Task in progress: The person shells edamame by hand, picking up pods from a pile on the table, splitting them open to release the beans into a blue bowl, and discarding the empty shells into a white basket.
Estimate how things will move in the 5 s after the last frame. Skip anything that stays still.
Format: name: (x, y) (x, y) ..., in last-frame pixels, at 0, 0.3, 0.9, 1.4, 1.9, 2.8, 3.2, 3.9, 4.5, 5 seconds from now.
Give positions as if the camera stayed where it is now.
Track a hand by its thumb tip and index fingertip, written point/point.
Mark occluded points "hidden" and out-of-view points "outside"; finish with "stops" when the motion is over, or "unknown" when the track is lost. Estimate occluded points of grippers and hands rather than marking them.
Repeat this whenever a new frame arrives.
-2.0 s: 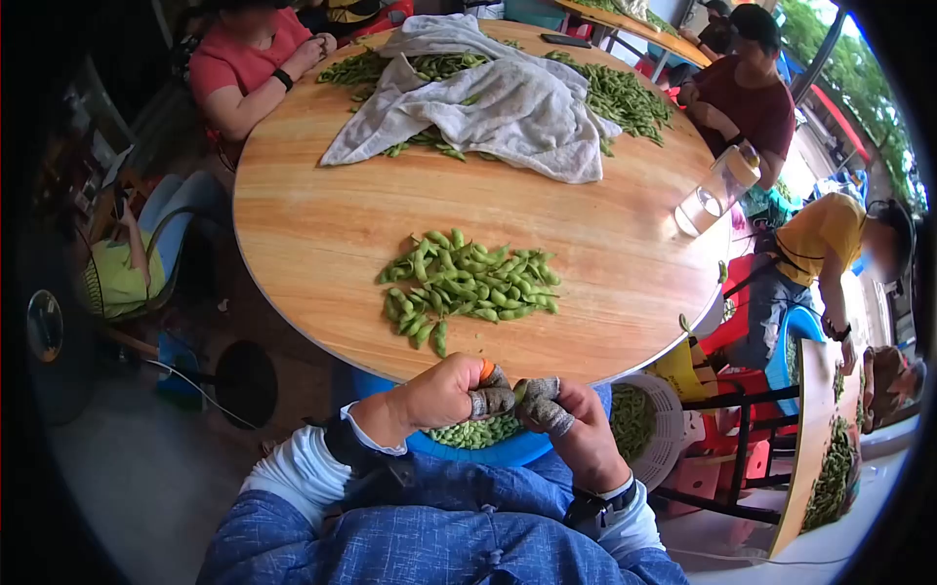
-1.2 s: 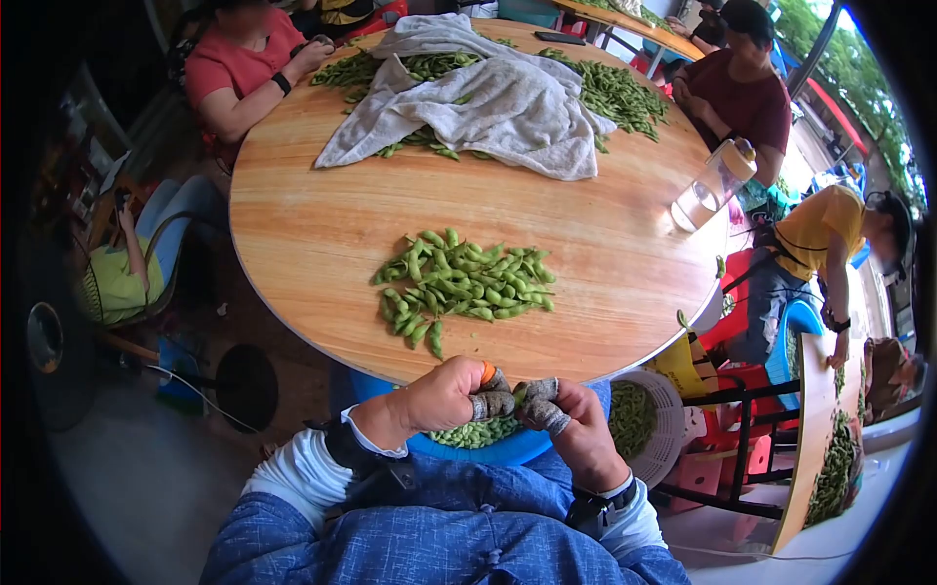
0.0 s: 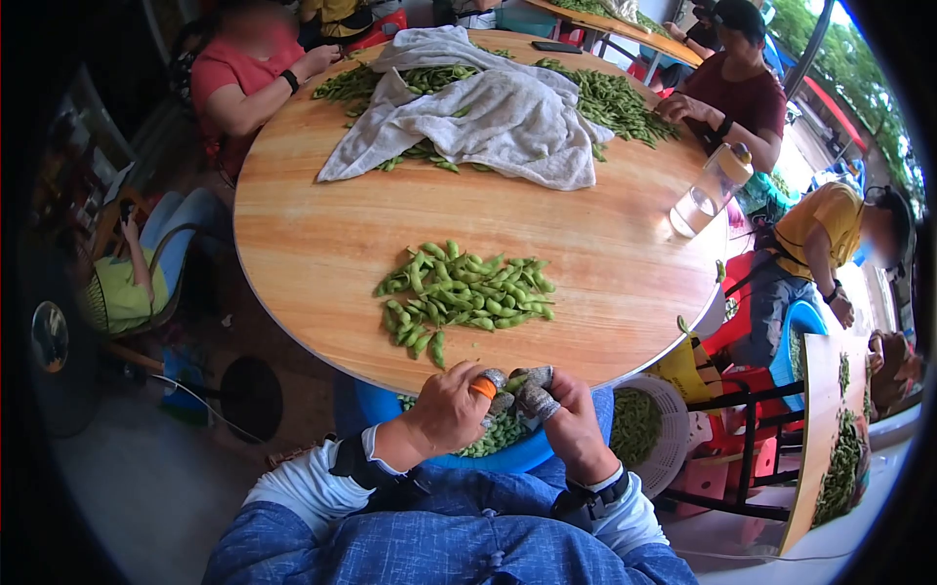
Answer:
green edamame pod: (514, 383) (506, 384) (515, 388) (506, 390) (483, 397) (503, 404) hidden hidden hidden hidden
green edamame pod: (438, 350) (438, 350) (438, 350) (438, 350) (438, 350) (438, 350) (440, 353) (501, 397) stops
left hand: (496, 403)/(497, 377) (492, 383)/(502, 383) (485, 413)/(502, 390) (466, 419)/(483, 391) (470, 389)/(485, 396) (478, 420)/(495, 418) (432, 358)/(429, 353) (499, 408)/(500, 402) (496, 409)/(493, 405) (502, 414)/(501, 410)
right hand: (525, 392)/(516, 383) (513, 398)/(512, 381) (526, 396)/(515, 387) (508, 402)/(501, 398) (492, 409)/(494, 401) (528, 416)/(526, 399) (617, 405)/(621, 382) (527, 397)/(516, 378) (518, 404)/(506, 396) (518, 406)/(507, 397)

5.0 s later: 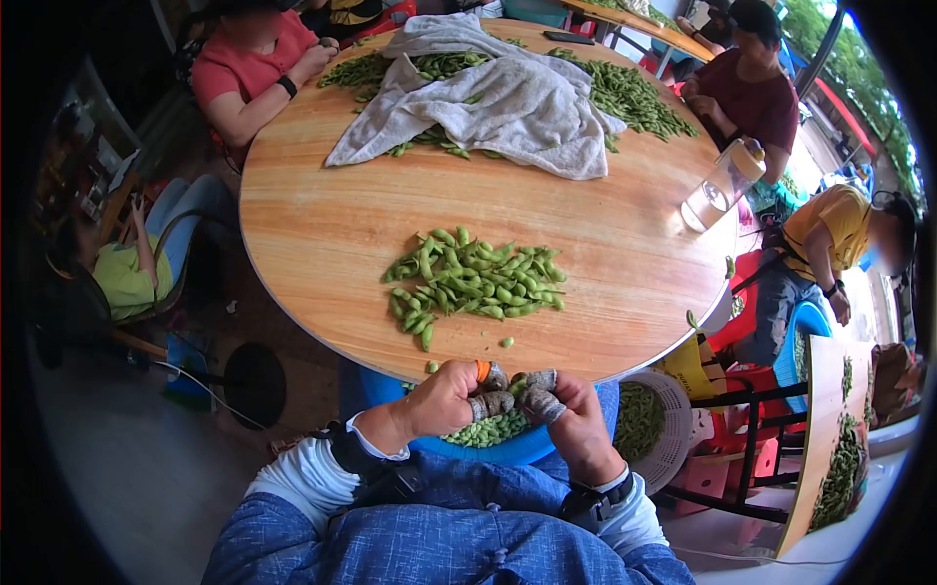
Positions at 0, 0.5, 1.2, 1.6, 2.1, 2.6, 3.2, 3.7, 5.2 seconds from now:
green edamame pod: (517, 386) (515, 382) (521, 378) (517, 377) (512, 381) (506, 368) (512, 384) (507, 380) (519, 370)
left hand: (511, 405)/(510, 400) (494, 406)/(505, 377) (499, 393)/(512, 376) (486, 401)/(509, 376) (481, 412)/(495, 378) (484, 382)/(491, 377) (499, 391)/(502, 379) (500, 384)/(503, 372) (497, 390)/(504, 393)
right hand: (528, 397)/(516, 387) (528, 390)/(520, 380) (536, 387)/(525, 376) (526, 390)/(516, 376) (519, 395)/(510, 387) (515, 390)/(507, 375) (527, 386)/(518, 366) (520, 392)/(513, 364) (540, 390)/(524, 373)

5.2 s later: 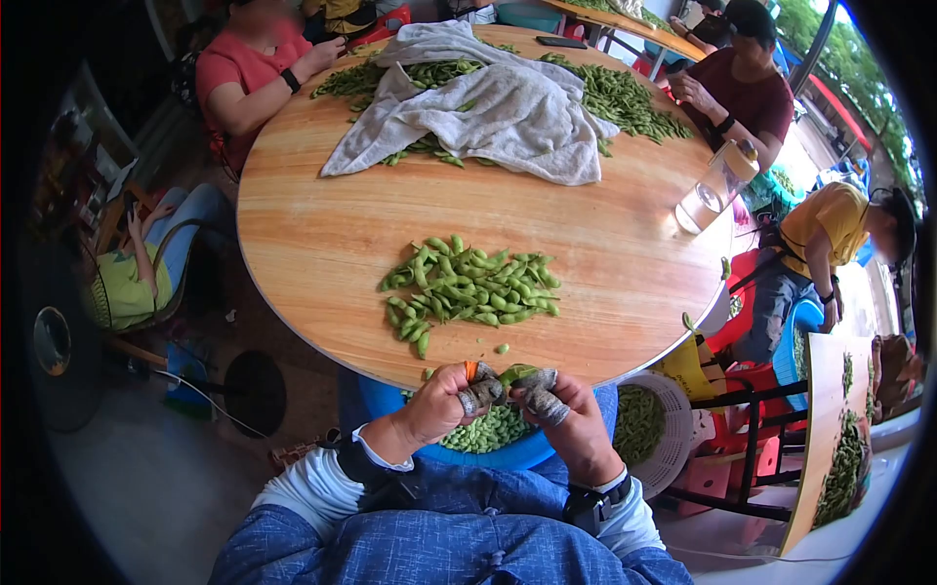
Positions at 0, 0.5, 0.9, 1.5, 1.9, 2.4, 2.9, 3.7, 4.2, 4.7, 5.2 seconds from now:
green edamame pod: (514, 376) (524, 381) (524, 383) (521, 378) (518, 390) (505, 390) (512, 381) (514, 379) (512, 384) (623, 367) hidden
left hand: (492, 396)/(499, 399) (505, 394)/(503, 405) (505, 401)/(509, 401) (483, 406)/(499, 376) (494, 390)/(501, 385) (498, 403)/(494, 388) (489, 380)/(503, 390) (490, 390)/(498, 394) (496, 389)/(501, 378) (534, 382)/(533, 376) (575, 428)/(583, 402)
right hand: (534, 395)/(519, 379) (525, 401)/(512, 385) (526, 401)/(513, 384) (519, 393)/(511, 379) (519, 404)/(513, 388) (512, 408)/(509, 395) (516, 398)/(510, 389) (519, 395)/(514, 386) (519, 396)/(514, 386) (625, 376)/(620, 367) (722, 396)/(719, 386)

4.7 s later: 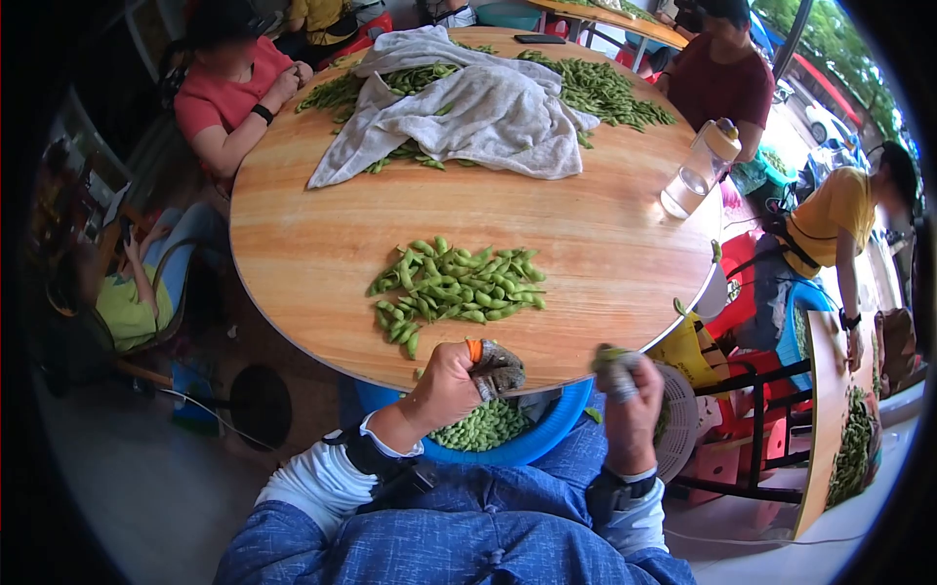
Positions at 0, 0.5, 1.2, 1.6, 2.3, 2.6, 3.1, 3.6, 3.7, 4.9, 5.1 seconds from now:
green edamame pod: (411, 345) (411, 345) (411, 345) (406, 349) (463, 367) (475, 375) (476, 371) (484, 377) stops
left hand: (517, 375)/(517, 369) (562, 420)/(569, 393) (438, 408)/(436, 384) (407, 351)/(399, 342) (452, 376)/(447, 370) (462, 379)/(463, 372) (461, 374)/(469, 385) (469, 389)/(468, 387) (470, 391)/(469, 388) (471, 404)/(477, 378) (476, 395)/(476, 378)
right hand: (611, 364)/(606, 356) (717, 380)/(714, 370) (468, 421)/(457, 406) (480, 398)/(473, 379) (493, 387)/(491, 364) (484, 382)/(478, 362) (501, 382)/(495, 363) (497, 385)/(484, 376) (495, 386)/(483, 377) (493, 393)/(484, 380) (492, 393)/(483, 379)

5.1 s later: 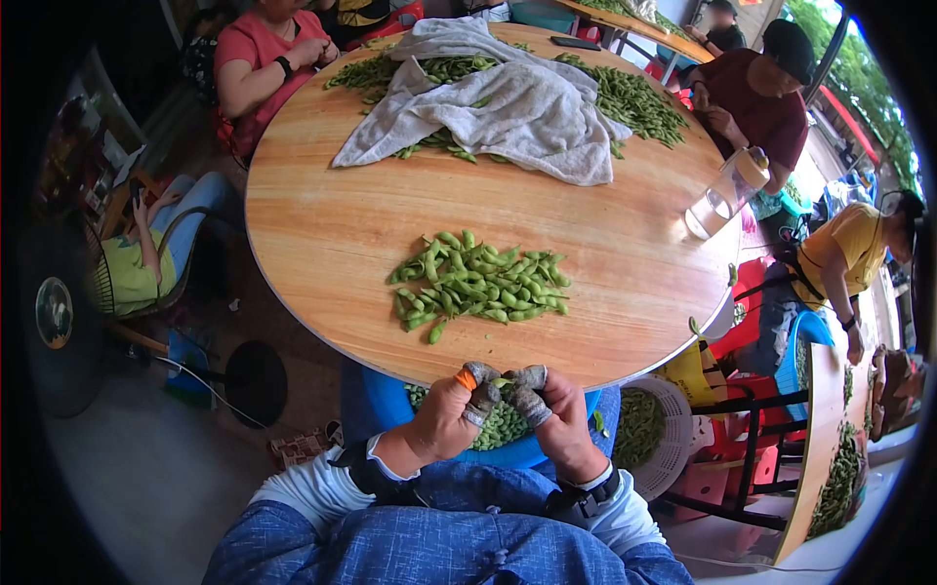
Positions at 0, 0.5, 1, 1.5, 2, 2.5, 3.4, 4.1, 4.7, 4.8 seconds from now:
green edamame pod: (502, 383) (490, 394) (674, 390) hidden hidden hidden hidden hidden hidden hidden
green edamame pod: (436, 332) (436, 332) (434, 336) (500, 375) (509, 382) (501, 386) (494, 391) hidden hidden hidden
green edamame pod: hidden hidden hidden hidden (497, 315) (497, 315) (497, 315) (497, 313) (481, 356) (481, 359)
left hand: (496, 397)/(499, 379) (479, 399)/(493, 386) (434, 343)/(426, 329) (487, 384)/(483, 387) (496, 394)/(492, 397) (488, 399)/(494, 381) (484, 395)/(493, 391) (495, 332)/(490, 325) (495, 408)/(495, 382) (494, 385)/(484, 357)
right hand: (515, 396)/(507, 381) (517, 414)/(503, 396) (667, 390)/(672, 377) (516, 389)/(502, 379) (516, 394)/(508, 379) (514, 394)/(508, 382) (507, 409)/(502, 398) (663, 398)/(668, 379) (580, 391)/(583, 373) (579, 393)/(583, 375)

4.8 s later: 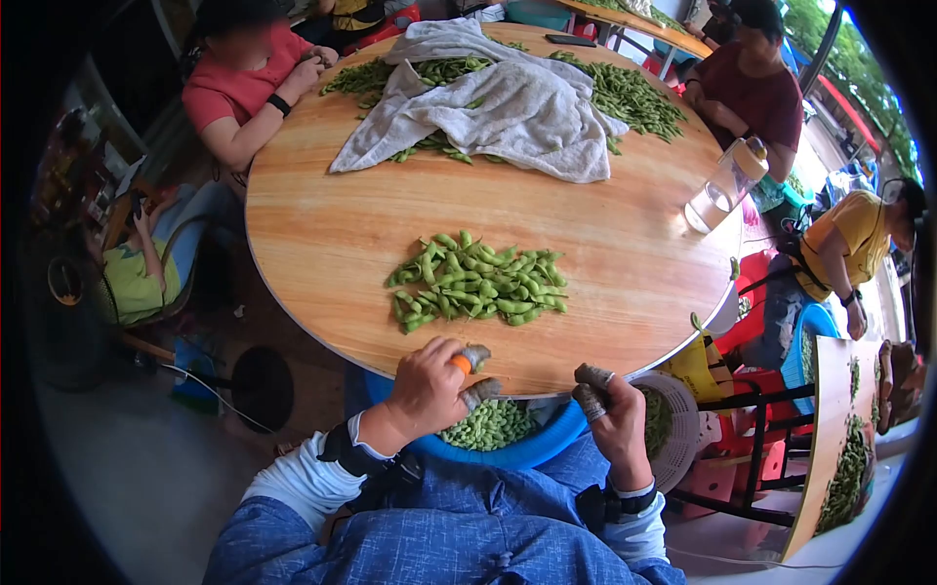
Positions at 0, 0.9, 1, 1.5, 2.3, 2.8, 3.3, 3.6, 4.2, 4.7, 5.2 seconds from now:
green edamame pod: (477, 360) (504, 390) (507, 385) (515, 381) (513, 379) (512, 387) (638, 397) hidden hidden hidden hidden
green edamame pod: hidden hidden hidden (519, 319) (519, 319) (519, 319) (519, 319) (524, 320) (505, 392) (522, 385) (512, 378)
left hand: (491, 385)/(481, 357) (492, 386)/(498, 396) (493, 384)/(502, 391) (503, 387)/(499, 395) (489, 404)/(497, 380) (498, 394)/(503, 385) (503, 372)/(513, 352) (511, 342)/(510, 336) (503, 390)/(507, 378) (507, 390)/(508, 391) (501, 387)/(506, 392)
right hand: (578, 392)/(581, 374) (523, 395)/(518, 374) (529, 389)/(523, 368) (528, 390)/(514, 382) (521, 390)/(514, 379) (520, 406)/(520, 397) (668, 396)/(672, 383) (644, 393)/(645, 378) (539, 391)/(530, 376) stops

